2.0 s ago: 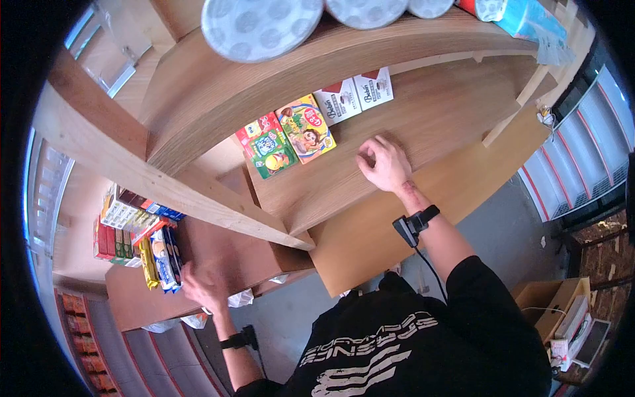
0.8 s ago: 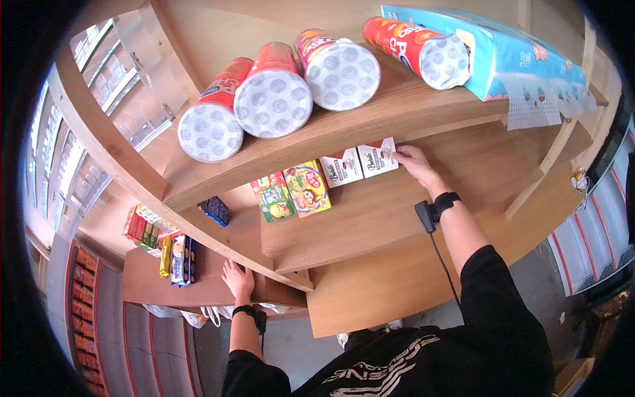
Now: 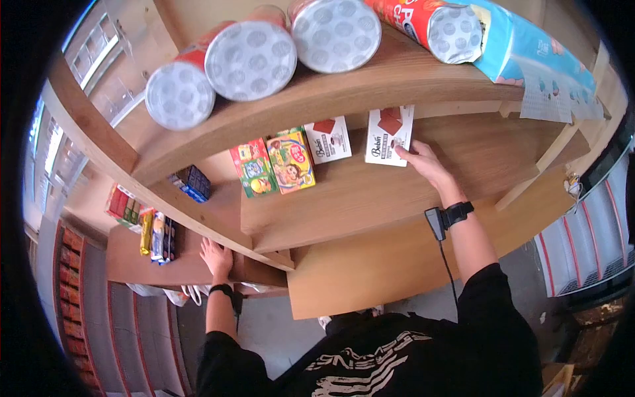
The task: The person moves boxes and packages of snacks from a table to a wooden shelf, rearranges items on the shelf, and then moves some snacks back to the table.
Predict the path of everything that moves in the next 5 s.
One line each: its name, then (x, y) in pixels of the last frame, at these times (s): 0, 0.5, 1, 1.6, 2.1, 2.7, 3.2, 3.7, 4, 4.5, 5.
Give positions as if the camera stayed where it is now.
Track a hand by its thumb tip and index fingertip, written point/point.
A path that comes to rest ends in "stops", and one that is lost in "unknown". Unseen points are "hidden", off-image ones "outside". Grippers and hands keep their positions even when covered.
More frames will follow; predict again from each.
white Bebin biscuit box: (389, 134) (332, 150) (330, 151) (331, 148) (332, 149) (332, 151) (323, 154) stops
left hand: (225, 244)/(208, 235) (226, 242)/(208, 233) (227, 243)/(209, 233) (227, 242)/(208, 233) (226, 242)/(207, 233) (227, 243)/(210, 234) (223, 239)/(212, 235) (222, 239)/(213, 235) (220, 240)/(211, 237) (217, 242)/(208, 236) (210, 250)/(205, 243)
right hand: (395, 148)/(399, 145) (343, 169)/(350, 161) (341, 177)/(355, 153) (343, 172)/(355, 154) (342, 164)/(349, 148) (340, 168)/(351, 152) (352, 186)/(367, 163) (349, 191)/(356, 187) (265, 218)/(269, 219) (254, 212)/(271, 193) (278, 211)/(285, 203)

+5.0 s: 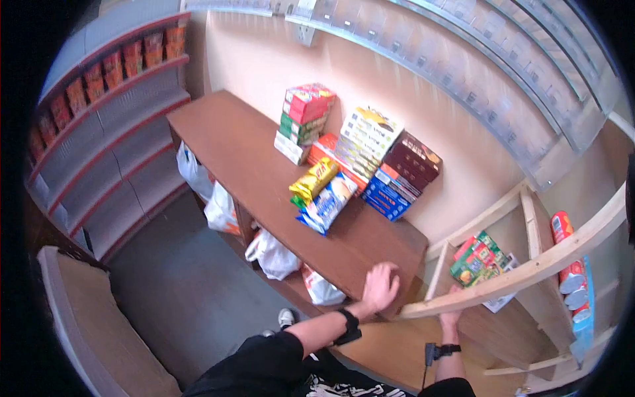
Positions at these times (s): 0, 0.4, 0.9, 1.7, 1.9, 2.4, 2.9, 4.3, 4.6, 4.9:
pair of red snack boxes: (309, 102) (309, 102) (316, 105) (311, 104) (305, 100) (236, 135) (254, 277) (504, 338) (514, 338) (510, 330)
left hand: (397, 279)/(395, 268) (355, 205)/(349, 182) (325, 109)/(312, 78) (307, 120)/(306, 83) (303, 115)/(302, 79) (235, 152)/(239, 137) (254, 299)/(253, 274) (496, 360)/(500, 326) (499, 360)/(515, 329) (501, 338)/(504, 318)
right hand: (447, 293)/(450, 290) (447, 293)/(447, 295) (454, 291)/(451, 300) (452, 291)/(452, 300) (450, 291)/(453, 296) (448, 292)/(451, 295) (449, 289)/(451, 293) (493, 363)/(504, 344) (502, 348)/(511, 338) (501, 345)/(516, 331)

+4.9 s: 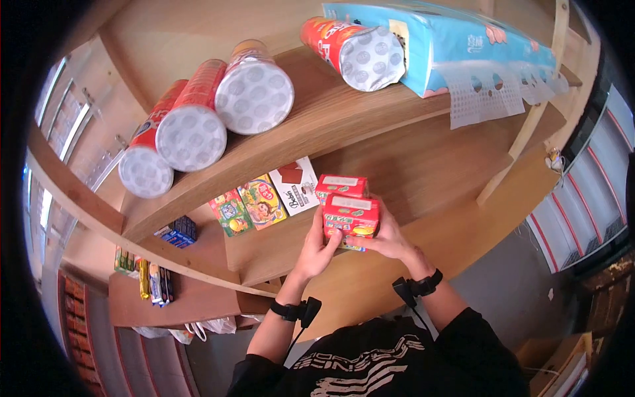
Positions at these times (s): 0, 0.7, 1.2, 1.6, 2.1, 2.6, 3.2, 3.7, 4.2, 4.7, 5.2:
pair of red snack boxes: (346, 207) (355, 203) (347, 173) (333, 174) (333, 172) (334, 167) (330, 160) stops
left hand: (340, 231)/(324, 204) (340, 236)/(339, 217) (312, 233)/(311, 226) (309, 231)/(307, 225) (311, 231)/(309, 224) (311, 233)/(307, 217) (308, 232)/(305, 225) (305, 233)/(303, 221) stops
right hand: (350, 240)/(362, 194) (363, 205)/(377, 183) (351, 151)/(352, 141) (332, 154)/(334, 148) (334, 153)/(334, 148) (355, 157)/(357, 152) (354, 193)/(364, 173) stops

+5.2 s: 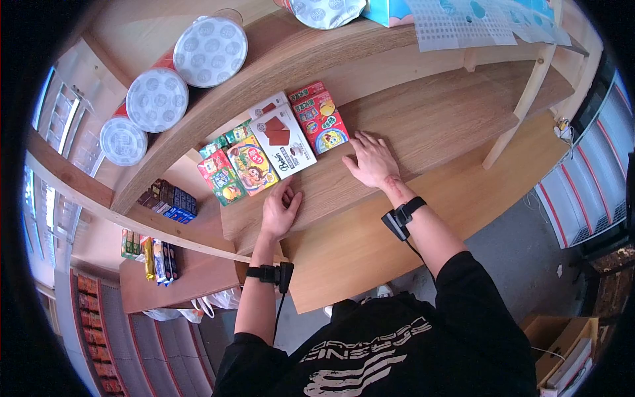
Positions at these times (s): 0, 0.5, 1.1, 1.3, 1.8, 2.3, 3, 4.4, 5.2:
right hand: (348, 156)/(357, 136) (348, 156)/(355, 136) (346, 157)/(354, 139) (346, 157)/(354, 137) (347, 157)/(355, 138) (470, 267)/(402, 98) unknown

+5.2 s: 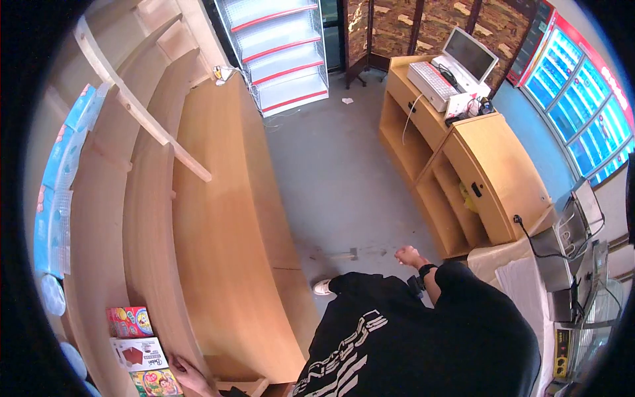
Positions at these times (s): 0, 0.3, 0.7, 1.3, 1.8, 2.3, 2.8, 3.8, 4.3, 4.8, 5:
left hand: (176, 356)/(167, 355) (177, 358)/(170, 355) outside (407, 367)/(408, 365) (417, 346)/(419, 343) (424, 338)/(426, 335) (436, 334)/(436, 330) (435, 385)/(436, 380) outside unknown
right hand: (395, 255)/(397, 258) (392, 263)/(396, 262) (336, 259)/(334, 255) (286, 335)/(284, 333) outside outside outside outside outside outside outside

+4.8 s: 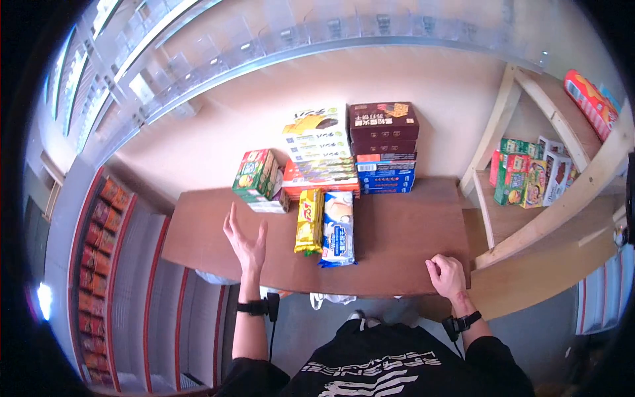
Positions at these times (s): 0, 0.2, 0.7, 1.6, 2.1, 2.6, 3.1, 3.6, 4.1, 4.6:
pair of green snack boxes: (258, 176) (258, 176) (248, 177) (416, 383) outside (514, 388) (549, 353) (569, 344) (575, 327) (583, 306)
left hand: (263, 224)/(233, 206) (268, 194)/(237, 175) (253, 194)/(232, 183) outside/(431, 383) outside/(501, 390) (533, 391)/(551, 375) (569, 348)/(581, 331) (583, 343)/(593, 319) (592, 327)/(598, 301) (600, 301)/(607, 276)
right hand: (430, 262)/(435, 266) (435, 259)/(440, 265) (439, 255)/(443, 263) (439, 382)/(427, 364) outside/(468, 395) (524, 383)/(512, 380) (559, 343)/(548, 342) (579, 327)/(567, 332) (584, 313)/(571, 320) (587, 289)/(574, 297)

